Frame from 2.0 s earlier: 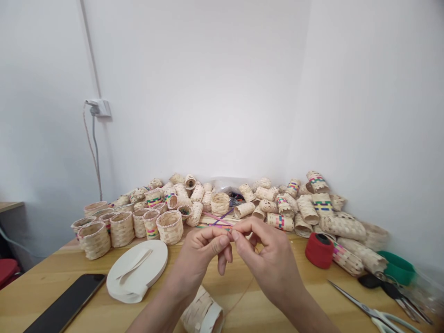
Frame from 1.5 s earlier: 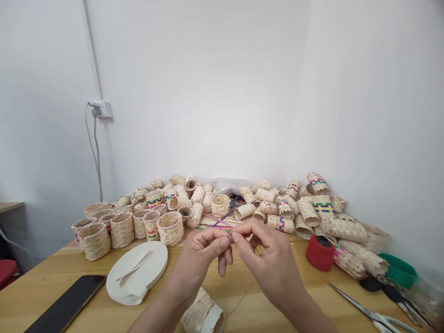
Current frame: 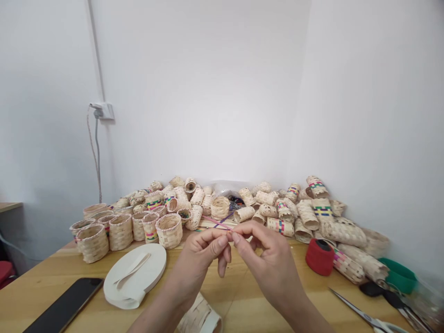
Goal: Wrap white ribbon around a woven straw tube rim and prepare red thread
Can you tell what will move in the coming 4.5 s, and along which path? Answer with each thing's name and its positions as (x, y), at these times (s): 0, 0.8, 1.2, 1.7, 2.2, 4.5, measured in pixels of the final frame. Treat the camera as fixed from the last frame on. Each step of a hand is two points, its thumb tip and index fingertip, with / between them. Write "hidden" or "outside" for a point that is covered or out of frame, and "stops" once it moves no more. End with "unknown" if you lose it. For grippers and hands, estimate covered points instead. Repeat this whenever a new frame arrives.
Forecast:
red thread: (246, 298) (247, 293) (247, 287) (248, 285) (247, 291) hidden
left hand: (230, 235)/(232, 251) (231, 236)/(231, 255) (232, 237)/(233, 255) (226, 231)/(227, 235) (226, 232)/(224, 242) (225, 234)/(225, 243)

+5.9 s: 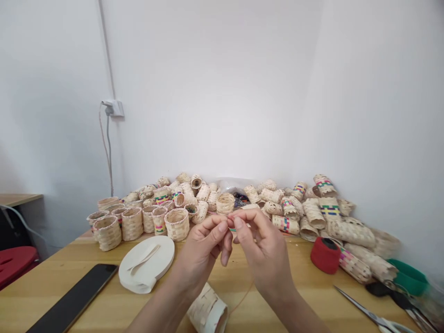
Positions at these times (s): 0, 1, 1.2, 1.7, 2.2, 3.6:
red thread: (246, 292) (236, 290) (237, 290) (241, 296) (236, 287) (243, 289)
sewing needle: (228, 222) (221, 217) stops
left hand: (228, 220)/(234, 229) (220, 215)/(222, 233) (221, 216)/(226, 229) (222, 216)/(228, 227) (222, 216)/(227, 227) (222, 217)/(226, 232)
right hand: (237, 218)/(232, 222) (227, 211)/(222, 217) (226, 211)/(222, 220) stops

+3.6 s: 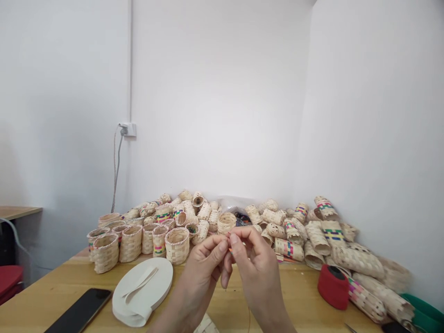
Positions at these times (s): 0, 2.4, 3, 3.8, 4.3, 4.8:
red thread: (249, 316) hidden (246, 302) (242, 294) (245, 297) (238, 288)
sewing needle: (228, 240) (216, 234) (227, 239) stops
left hand: (228, 239)/(231, 255) (217, 231)/(223, 239) (226, 238)/(232, 251) (227, 238)/(231, 253) stops
right hand: (232, 234)/(228, 244) (258, 277)/(252, 305) (235, 239)/(230, 245) stops

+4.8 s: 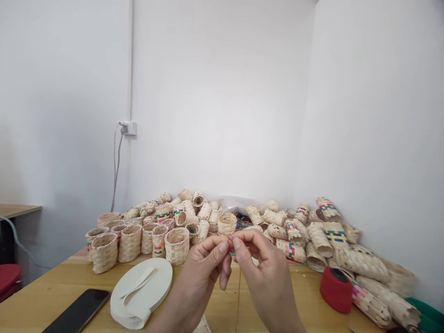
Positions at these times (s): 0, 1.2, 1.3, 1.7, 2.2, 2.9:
red thread: (239, 292) (247, 299) (247, 299) (252, 307) (245, 305) (251, 304)
left hand: (228, 240)/(231, 256) (229, 241)/(234, 256) (229, 242)/(235, 256) (222, 238)/(220, 238) (219, 243)/(225, 247) (218, 240)/(220, 248)
right hand: (236, 239)/(231, 250) (237, 239)/(232, 249) (236, 239)/(231, 249) (231, 241)/(228, 258) (227, 243)/(221, 245) (231, 244)/(229, 256)

